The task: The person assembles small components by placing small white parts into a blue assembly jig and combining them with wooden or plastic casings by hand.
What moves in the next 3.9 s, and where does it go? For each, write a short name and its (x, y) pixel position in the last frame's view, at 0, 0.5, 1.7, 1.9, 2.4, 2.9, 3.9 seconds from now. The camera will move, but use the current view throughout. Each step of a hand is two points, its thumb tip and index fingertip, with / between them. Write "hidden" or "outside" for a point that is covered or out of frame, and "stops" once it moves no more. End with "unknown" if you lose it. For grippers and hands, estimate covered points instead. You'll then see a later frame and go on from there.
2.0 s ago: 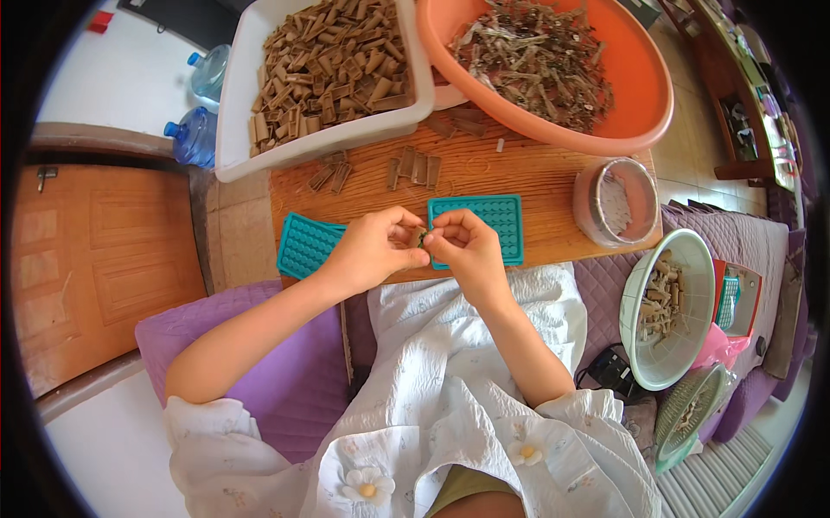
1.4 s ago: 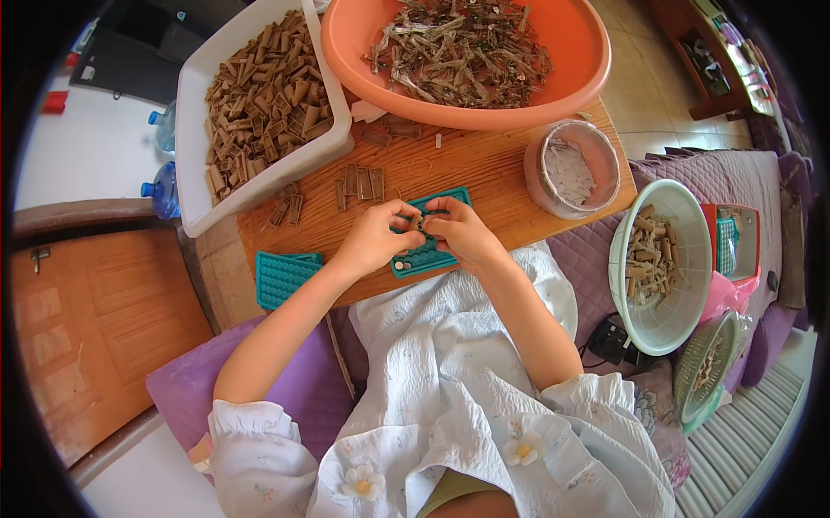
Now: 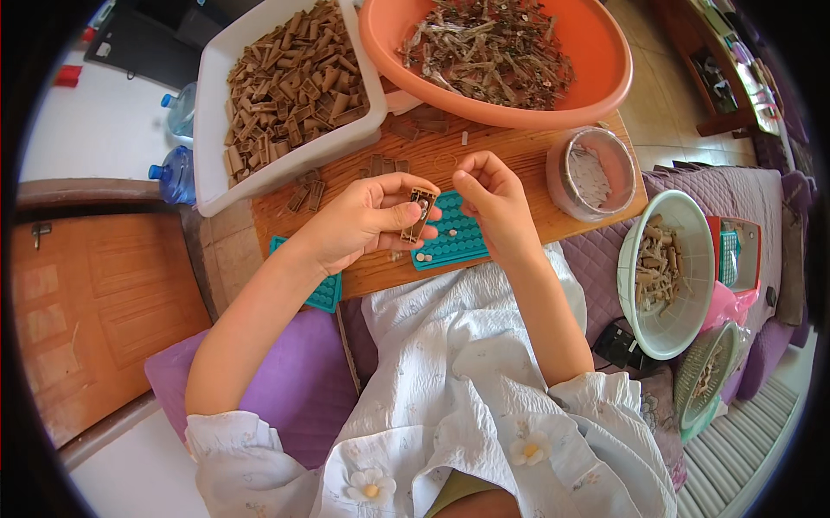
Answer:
brown plastic casing half: (418, 215) (401, 253) (395, 257) (389, 241) (393, 243) (379, 229) (371, 235)
wire light bundle with circuit board: (420, 207) (399, 256) (392, 252) (387, 244) (390, 248) (377, 233) (370, 242)
left hand: (422, 204)/(433, 194) (405, 274)/(412, 241) (399, 270)/(402, 229) (398, 264)/(397, 224) (398, 270)/(399, 223) (386, 258)/(384, 207) (379, 271)/(375, 208)
right hand: (453, 176)/(458, 175) (399, 249)/(416, 230) (425, 259)/(411, 247) (422, 249)/(406, 235) (416, 255)/(414, 240) (394, 254)/(386, 225) (383, 254)/(389, 238)

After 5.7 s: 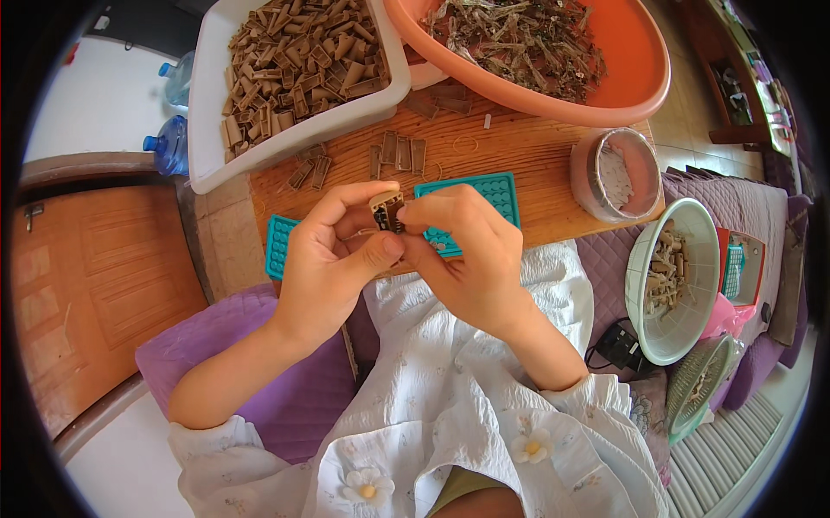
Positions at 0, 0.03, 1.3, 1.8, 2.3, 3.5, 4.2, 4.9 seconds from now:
brown plastic casing half: (388, 212) (388, 211) (293, 144) (343, 216) (314, 231) (345, 234) (342, 235) (367, 261)
wire light bundle with circuit board: (386, 218) (387, 216) (287, 148) (334, 205) (308, 224) (341, 248) (337, 243) (361, 264)
left hand: (397, 241)/(393, 187) (397, 238)/(394, 187) (281, 133)/(298, 107) (335, 217)/(356, 169) (314, 233)/(327, 195) (343, 269)/(344, 217) (339, 262)/(353, 226) (355, 285)/(377, 259)
right hand: (410, 232)/(408, 214) (412, 230)/(410, 211) (364, 146)/(362, 140) (376, 143)/(372, 135) (380, 144)/(374, 134) (368, 256)/(369, 215) (355, 240)/(360, 190) (475, 225)/(472, 203)

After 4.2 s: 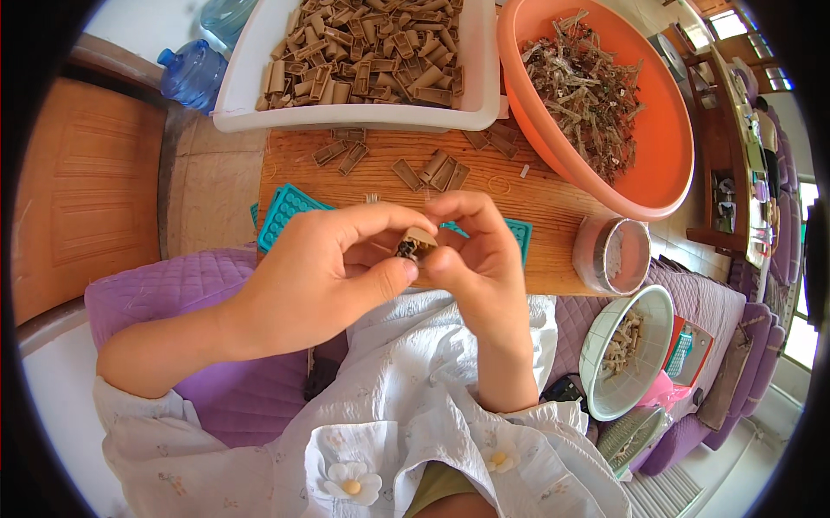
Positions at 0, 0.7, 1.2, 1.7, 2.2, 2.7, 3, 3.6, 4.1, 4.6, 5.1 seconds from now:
brown plastic casing half: (416, 243) (424, 275) (423, 276) (415, 283) (418, 284) (426, 283) (418, 278) (413, 283) (432, 320) (413, 277) (395, 231)
wire light bundle with circuit board: (409, 250) (417, 276) (417, 277) (414, 274) (412, 285) (421, 287) (413, 281) (412, 287) (424, 325) (410, 268) (391, 225)
silver button battery: hidden hidden (466, 272) (422, 280) (419, 286) hidden hidden hidden hidden hidden (401, 227)
silver button battery: hidden hidden hidden hidden hidden (441, 287) (427, 287) (420, 290) (415, 274) (409, 256) (402, 235)
brown plastic casing half: (456, 179) (456, 179) (456, 179) (456, 179) (456, 179) (456, 179) (456, 179) (456, 179) (456, 179) (456, 177) (479, 192)
left hand: (412, 271)/(424, 238) (409, 296)/(431, 275) (416, 298)/(432, 269) (413, 291)/(431, 278) (409, 301)/(432, 289) (417, 305)/(433, 277) (407, 298)/(422, 270) (402, 305)/(420, 274) (417, 346)/(437, 319) (408, 281)/(425, 252) (389, 236)/(401, 197)
right hand: (429, 253)/(440, 204) (482, 260)/(487, 240) (468, 269)/(490, 257) (448, 288)/(467, 282) (454, 273)/(456, 255) (434, 296)/(463, 288) (423, 289)/(442, 286) (425, 299)/(440, 283) (458, 196)/(465, 177) (454, 187)/(468, 189) (481, 211)/(482, 179)

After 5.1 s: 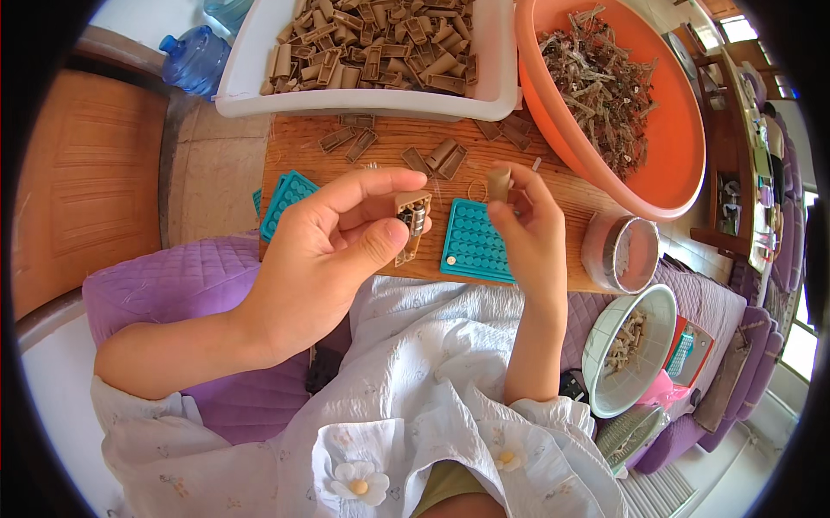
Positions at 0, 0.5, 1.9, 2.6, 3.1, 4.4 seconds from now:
brown plastic casing half: (411, 224) (417, 222) (416, 264) (353, 189) (424, 246) (400, 259)
wire light bundle with circuit board: (407, 218) (424, 234) (364, 189) (357, 196) (353, 201) hidden
brown plastic casing half: (498, 185) (483, 240) (435, 299) (394, 191) (469, 251) (405, 270)
left hand: (406, 230)/(417, 188) (427, 257)/(425, 201) (440, 330)/(428, 241) (327, 130)/(375, 144) (428, 252)/(447, 242) (404, 227)/(427, 250)
right hand: (495, 205)/(497, 171) (459, 272)/(467, 207) (339, 289)/(350, 272) (573, 263)/(585, 227) (624, 238)/(622, 233) (441, 244)/(448, 237)

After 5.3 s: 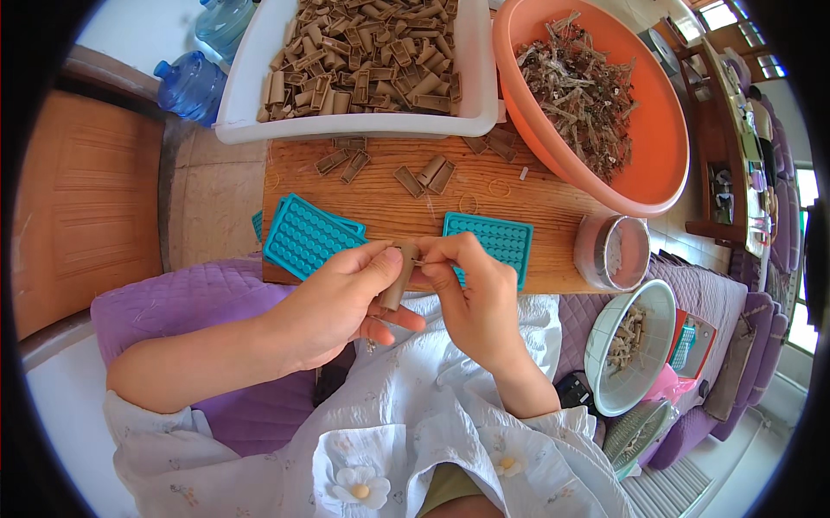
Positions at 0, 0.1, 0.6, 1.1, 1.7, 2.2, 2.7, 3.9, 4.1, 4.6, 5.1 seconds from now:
brown plastic casing half: (394, 275) (392, 280) (423, 299) hidden hidden hidden hidden hidden hidden hidden hidden
brown plastic casing half: (403, 277) (401, 283) (428, 304) hidden hidden hidden hidden hidden hidden hidden hidden
brown plastic casing half: (354, 167) (354, 167) (354, 167) (355, 157) (357, 146) (399, 170) (444, 365) (400, 271) (403, 279) (415, 289) (407, 285)
wire light bundle with circuit board: hidden hidden hidden hidden hidden hidden hidden (516, 210) (513, 223) (507, 223) (490, 259)
left hand: (397, 246)/(419, 267) (396, 253)/(416, 274) (413, 265)/(424, 274) (351, 196)/(352, 171) (358, 177)/(353, 170) (395, 195)/(390, 157) (426, 391)/(454, 340) (459, 278)/(448, 227) (454, 288)/(451, 254) (445, 295)/(452, 272) (446, 299)/(428, 280)
right hand: (430, 260)/(438, 257) (426, 263)/(431, 262) (456, 294)/(458, 273) (664, 330)/(668, 329) (635, 140)/(638, 136) (609, 115)/(612, 110) (608, 120)/(613, 120) (545, 224)/(537, 217) (542, 238)/(530, 229) (529, 233)/(534, 219) (451, 289)/(450, 274)

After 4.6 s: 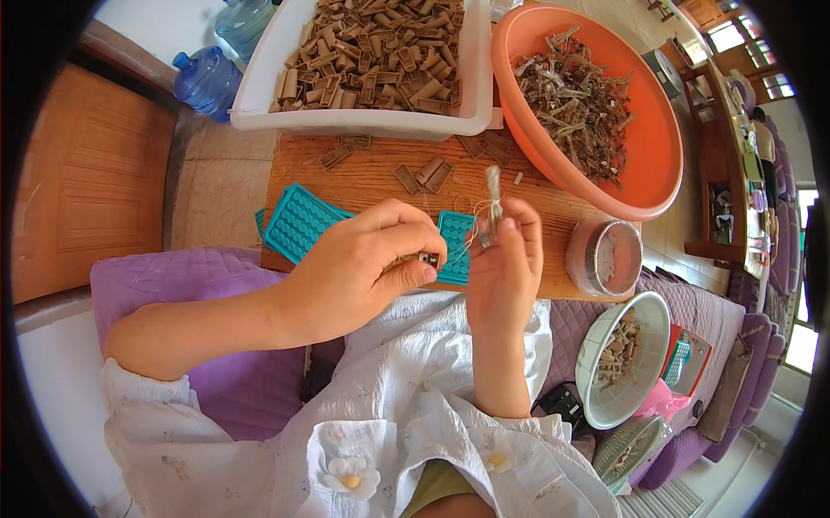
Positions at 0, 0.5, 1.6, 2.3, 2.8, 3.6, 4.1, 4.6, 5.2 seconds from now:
silver button battery: hidden hidden hidden hidden hidden hidden hidden (447, 253) (407, 243)
brown plastic casing half: (399, 263) (393, 257) (431, 219) (414, 199) (395, 183) (420, 212) (420, 240) (418, 237) (403, 248)
wire light bundle with circuit board: (492, 210) (474, 242) (444, 246) (410, 211) (391, 183) (414, 227) (424, 237) (416, 236) (403, 240)
left hand: (429, 275)/(437, 253) (429, 278)/(413, 258) (432, 241)/(438, 212) (418, 212)/(426, 177) (379, 167)/(401, 151) (413, 232)/(425, 202) (423, 249)/(437, 220) (420, 249)/(437, 221) (404, 243)/(427, 234)
right hand: (514, 223)/(520, 209) (436, 271)/(434, 252) (434, 263)/(454, 249) (418, 249)/(432, 229) (409, 235)/(439, 187) (405, 239)/(421, 189) (444, 274)/(443, 250) (453, 262)/(460, 242) (439, 282)/(467, 226)

